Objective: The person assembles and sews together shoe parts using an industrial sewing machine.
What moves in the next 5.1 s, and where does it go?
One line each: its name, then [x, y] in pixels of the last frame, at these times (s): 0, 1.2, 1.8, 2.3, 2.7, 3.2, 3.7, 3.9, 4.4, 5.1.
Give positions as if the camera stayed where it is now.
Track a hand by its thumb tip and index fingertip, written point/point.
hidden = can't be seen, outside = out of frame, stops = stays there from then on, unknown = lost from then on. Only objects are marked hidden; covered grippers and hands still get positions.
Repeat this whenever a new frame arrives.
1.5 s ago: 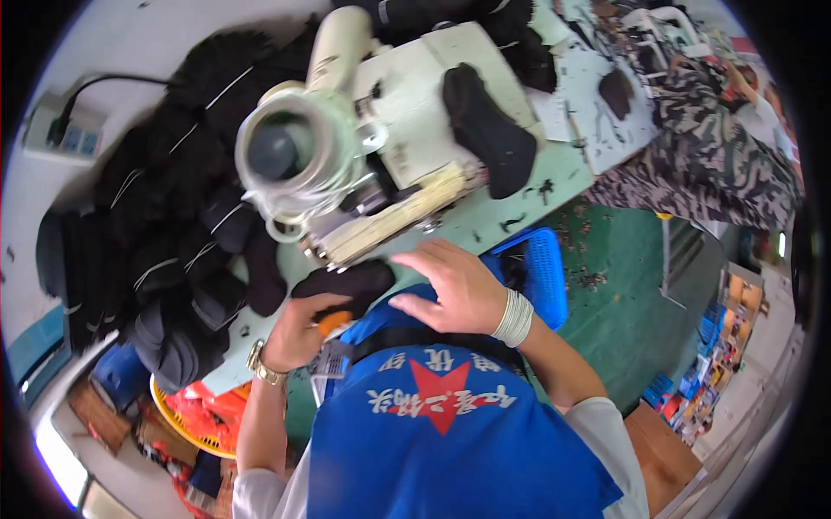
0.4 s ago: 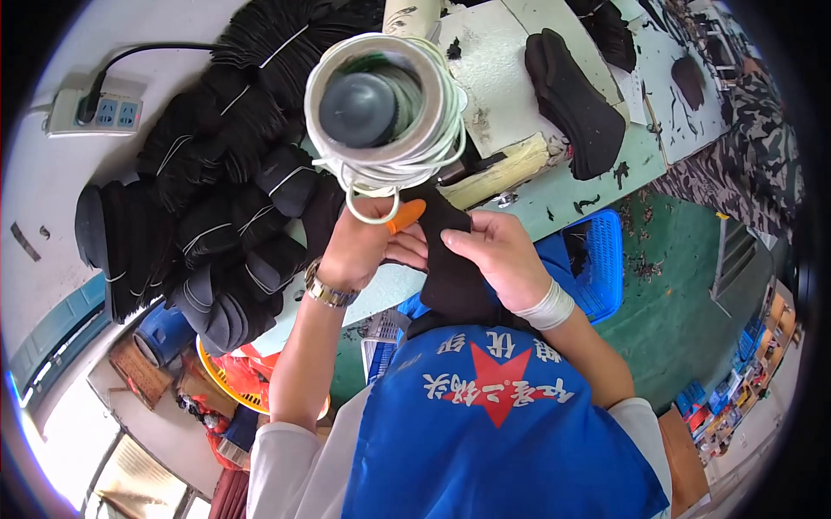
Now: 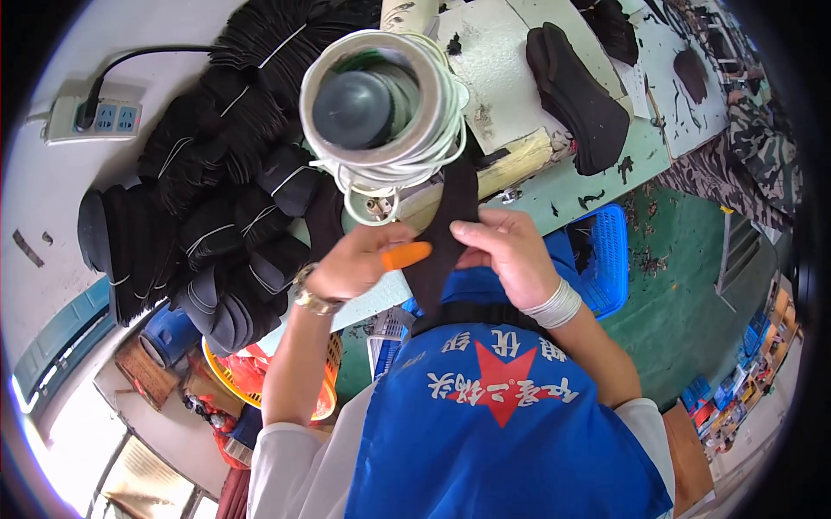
black fabric shoe piece: [445, 234] [581, 98] [581, 98] [581, 98] [581, 98] [581, 98] [581, 98] [581, 98] hidden hidden
black fabric shoe piece: hidden [420, 249] [467, 260] [431, 209] [456, 250] [419, 240] [457, 187] [601, 113] [575, 82] [583, 99]
black fabric shoe piece: hidden hidden hidden [408, 251] [408, 251] [408, 251] [408, 251] [408, 251] [420, 246] [443, 268]
left hand: [421, 251]/[419, 249] [396, 264]/[381, 247] [445, 253]/[445, 255] [386, 204]/[387, 206] [419, 208]/[424, 224] [386, 244]/[392, 235] [440, 188]/[431, 170] [414, 262]/[413, 273] [388, 259]/[373, 241] [427, 271]/[420, 258]
right hand: [460, 224]/[456, 236] [505, 161]/[519, 152] [483, 261]/[497, 259] [442, 189]/[462, 196] [459, 242]/[454, 246] [438, 241]/[437, 256] [459, 191]/[470, 199] [613, 137]/[624, 125] [579, 123]/[577, 100] [470, 249]/[465, 242]

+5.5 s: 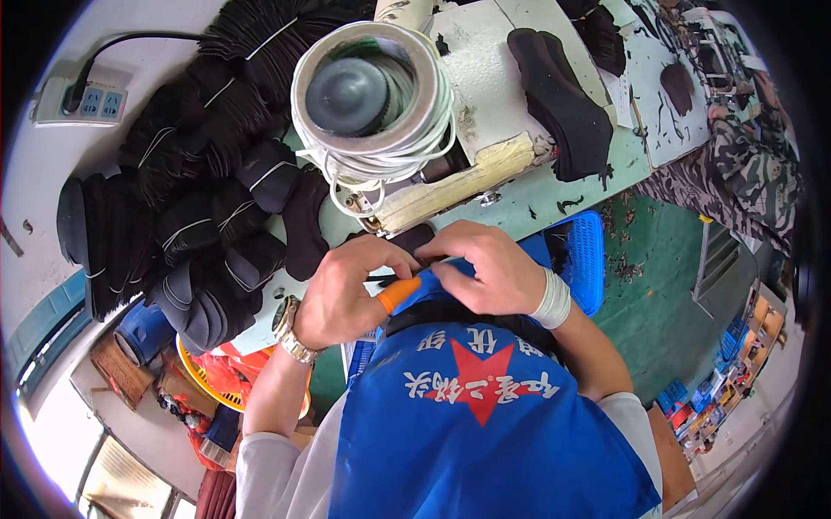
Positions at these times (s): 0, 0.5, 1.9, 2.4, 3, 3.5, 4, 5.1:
black fabric shoe piece: [413, 272] [414, 217] [391, 227] [441, 190] [566, 106] stops
black fabric shoe piece: hidden [404, 259] hidden hidden [388, 251] [411, 220] [463, 213] [382, 211]
left hand: [408, 286]/[407, 269] [378, 199]/[392, 201] [340, 243]/[369, 234] [422, 193]/[408, 191] [394, 294]/[385, 286] [381, 209]/[388, 218] [401, 196]/[406, 200] [366, 190]/[384, 173]
right hand: [440, 267]/[432, 258] [435, 190]/[446, 193] [406, 239]/[405, 253] [451, 187]/[460, 198] [471, 252]/[463, 226] [441, 210]/[451, 213] [464, 203]/[479, 212] [389, 213]/[378, 233]

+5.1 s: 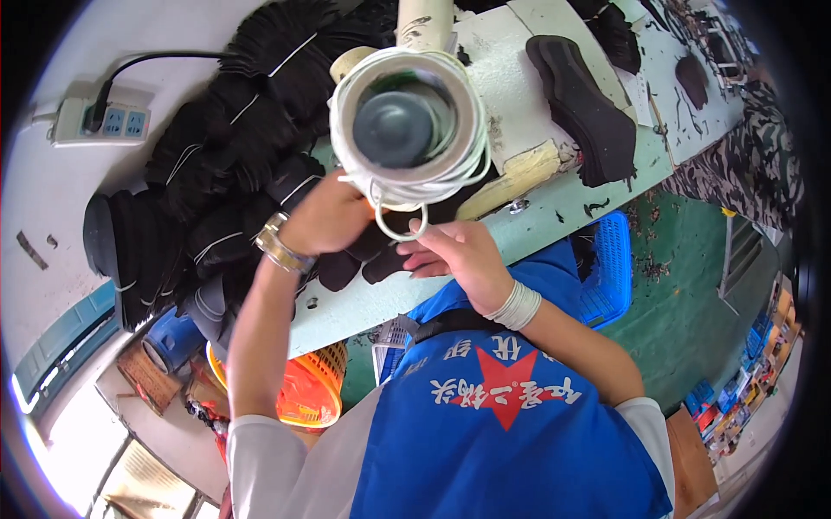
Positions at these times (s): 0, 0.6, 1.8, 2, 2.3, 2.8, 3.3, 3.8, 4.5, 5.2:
black fabric shoe piece: [409, 223] [580, 107] [583, 110] [583, 110] [583, 110] [583, 110] [583, 110] [583, 110] hidden hidden
black fabric shoe piece: [384, 266] [419, 254] [434, 221] [484, 222] [450, 250] [451, 260] [376, 223] [657, 123] [584, 107] [584, 107]
black fabric shoe piece: hidden hidden [442, 251] [442, 251] [442, 251] [442, 251] [442, 251] [442, 251] [434, 259] [425, 256]
left hand: [392, 203]/[409, 186] [398, 270]/[384, 246] [382, 200]/[390, 206] [434, 198]/[437, 213] [409, 209]/[421, 215] [420, 202]/[428, 212] [350, 203]/[363, 201] [408, 262]/[396, 255] [409, 297]/[412, 283] [403, 271]/[414, 262]
right hand: [416, 225]/[406, 244] [598, 153]/[595, 128] [442, 194]/[456, 204] [490, 208]/[504, 216] [464, 247]/[485, 259] [467, 238]/[461, 248] [409, 229]/[391, 241] [639, 145]/[649, 138] [516, 224]/[513, 202] [458, 257]/[456, 244]

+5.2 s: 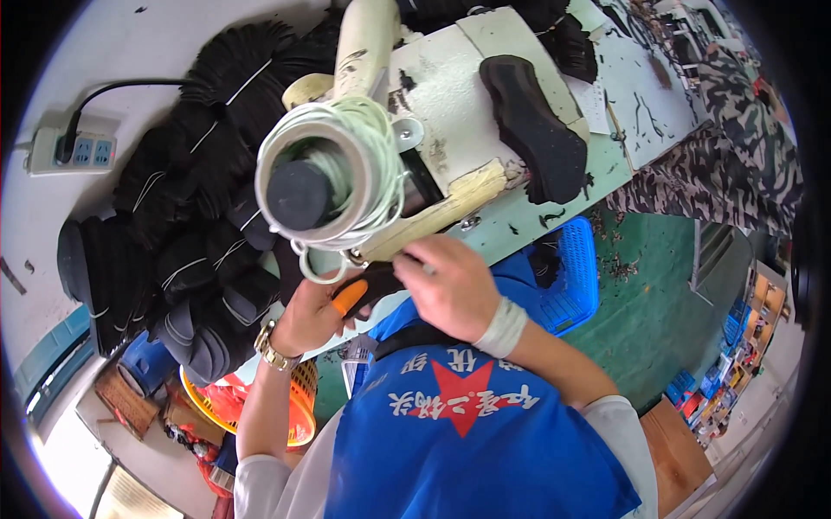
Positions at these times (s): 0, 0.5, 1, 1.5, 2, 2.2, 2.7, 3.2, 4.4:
black fabric shoe piece: [374, 282] [399, 267] [407, 248] [398, 278] [390, 264] [334, 256] [535, 182] [532, 118] [539, 134]
black fabric shoe piece: hidden hidden [377, 292] [377, 292] [377, 292] [377, 292] [377, 292] [388, 280] [403, 286]
left hand: [360, 293]/[371, 283] [363, 273]/[382, 271] [349, 231]/[356, 237] [370, 239]/[376, 260] [349, 292]/[365, 280] [306, 244]/[329, 231] [400, 298]/[392, 306] [376, 304]/[364, 290] [402, 306]/[410, 268]
right hand: [411, 278]/[408, 266] [423, 252]/[432, 253] [408, 213]/[421, 221] [409, 268]/[405, 276] [409, 271]/[400, 284] [357, 267]/[337, 284] [539, 205]/[549, 202] [544, 158]/[547, 135] [436, 289]/[424, 276]

